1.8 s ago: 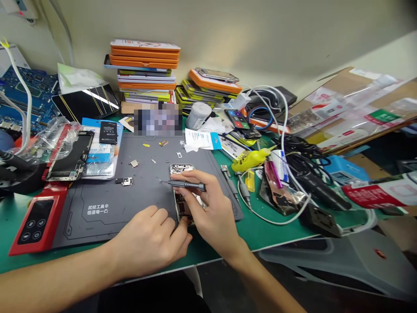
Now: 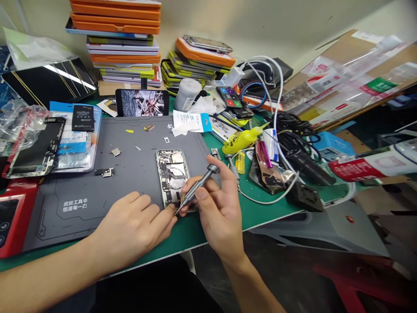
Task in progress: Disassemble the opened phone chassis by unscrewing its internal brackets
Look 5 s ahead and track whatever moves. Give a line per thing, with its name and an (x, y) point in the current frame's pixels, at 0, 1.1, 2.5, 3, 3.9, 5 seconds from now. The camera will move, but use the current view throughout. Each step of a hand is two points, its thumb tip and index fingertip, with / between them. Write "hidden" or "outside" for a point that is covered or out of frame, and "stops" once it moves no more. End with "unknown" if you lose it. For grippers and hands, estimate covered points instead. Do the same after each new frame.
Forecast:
dark gray precision screwdriver: (197, 187) (195, 189) (198, 191) (198, 197) (193, 193) (184, 189)
left hand: (174, 218)/(168, 214) (174, 219)/(168, 215) (172, 222)/(169, 212) (171, 220)/(172, 207) (170, 222)/(173, 205) (170, 226)/(175, 207)
right hand: (199, 187)/(208, 159) (195, 191)/(206, 164) (191, 199)/(213, 178) (196, 202)/(222, 197) (189, 199)/(209, 186) (172, 196)/(173, 200)

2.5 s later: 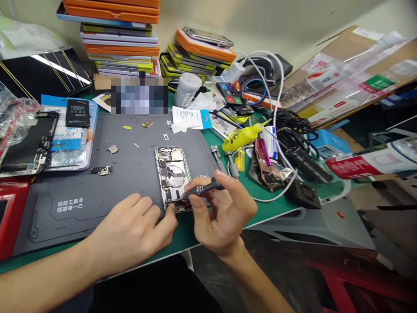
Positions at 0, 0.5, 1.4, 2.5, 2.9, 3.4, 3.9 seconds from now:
dark gray precision screwdriver: (199, 190) (199, 196) (194, 192) (184, 187) (180, 187) (246, 157) (212, 195)
left hand: (172, 221)/(169, 211) (171, 219)/(171, 206) stops
right hand: (192, 198)/(217, 176) (197, 201)/(226, 197) (189, 198)/(213, 184) (171, 194)/(172, 198) (169, 194)/(174, 197) (238, 156)/(234, 128) (221, 160)/(220, 156)

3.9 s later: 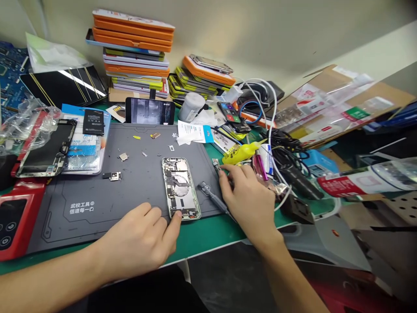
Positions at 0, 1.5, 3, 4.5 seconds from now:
gray precision screwdriver with round cap: hidden (235, 192) (244, 171) (205, 193)
left hand: (175, 231)/(180, 213) (174, 230)/(179, 213) (175, 231)/(179, 213) (182, 224)/(180, 217)
right hand: (224, 172)/(223, 168) (219, 192)/(218, 187) (222, 174)/(252, 146) (211, 188)/(211, 170)

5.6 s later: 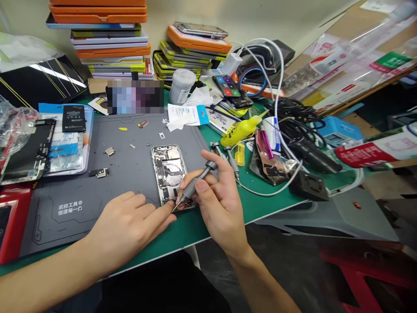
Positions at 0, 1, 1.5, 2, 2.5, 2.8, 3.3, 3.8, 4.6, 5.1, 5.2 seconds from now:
opened phone chassis: (171, 177) (171, 177) (171, 177) (171, 177) (171, 177) (171, 177) (171, 177) (171, 177) (167, 179) (159, 189) (157, 188)
gray precision screwdriver with round cap: (194, 184) (194, 186) (199, 196) (191, 198) (177, 206) (179, 204) (180, 203) (236, 184) (227, 167) stops
left hand: (172, 217)/(171, 207) (175, 224)/(171, 207) (174, 242)/(175, 226) (176, 238)/(163, 236) (175, 237)/(161, 240) (176, 236)/(162, 238) (176, 237)/(169, 231) (161, 219)/(173, 205) (162, 216)/(168, 208) (174, 225)/(153, 220) (172, 222)/(155, 218)
right hand: (199, 181)/(202, 155) (200, 182)/(201, 156) (191, 204)/(215, 181) (183, 206)/(198, 186) (191, 211)/(187, 197) (193, 207)/(189, 193) (186, 201)/(188, 192) (251, 178)/(271, 157) (220, 173)/(234, 153) (216, 173)/(230, 149) (215, 173)/(230, 149)

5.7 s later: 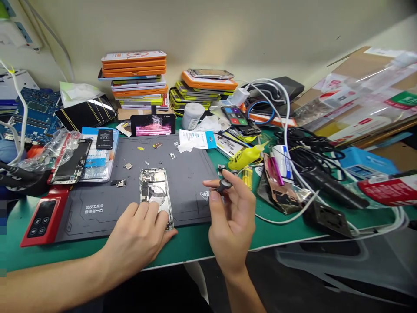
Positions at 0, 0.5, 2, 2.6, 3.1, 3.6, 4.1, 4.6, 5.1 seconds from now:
gray precision screwdriver with round cap: (222, 187) (218, 189) (214, 192) (213, 193) (212, 192) (212, 195) stops
small black and silver phone component: (118, 183) (118, 183) (118, 183) (118, 183) (118, 183) (118, 183) (118, 183) (152, 216) (155, 221)
left hand: (174, 227)/(156, 229) (145, 199)/(138, 197) (115, 187)/(115, 193) (95, 200)/(103, 199) (98, 206)/(104, 197) (99, 216)/(102, 203) (112, 208)/(112, 195) (154, 215)/(152, 210) (161, 220)/(159, 215)
right hand: (212, 195)/(222, 174) (209, 198)/(217, 176) (208, 200)/(221, 177) (205, 201)/(218, 178) stops

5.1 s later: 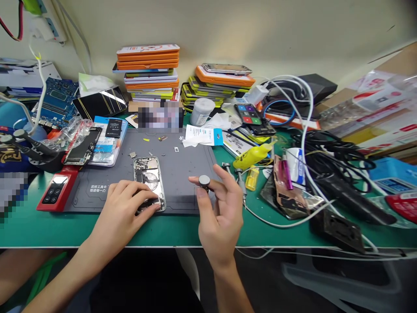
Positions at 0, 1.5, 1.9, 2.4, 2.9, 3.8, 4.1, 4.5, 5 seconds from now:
gray precision screwdriver with round cap: (204, 183) (202, 183) (203, 182) (217, 186) (128, 185) (145, 181) (181, 193) (176, 198) (175, 196)
left hand: (157, 203)/(156, 200) (152, 215)/(159, 205) (147, 217)/(158, 209) (147, 221)/(154, 207) (146, 222)/(146, 228) (146, 219)/(154, 210) (149, 219)/(156, 206) stops
right hand: (200, 191)/(214, 168) (198, 190)/(212, 168) (198, 190)/(212, 167) (208, 187)/(241, 160) (128, 188)/(118, 180) (151, 179)/(154, 163) (181, 186)/(187, 168) (173, 194)/(182, 171) (170, 196)/(180, 172)

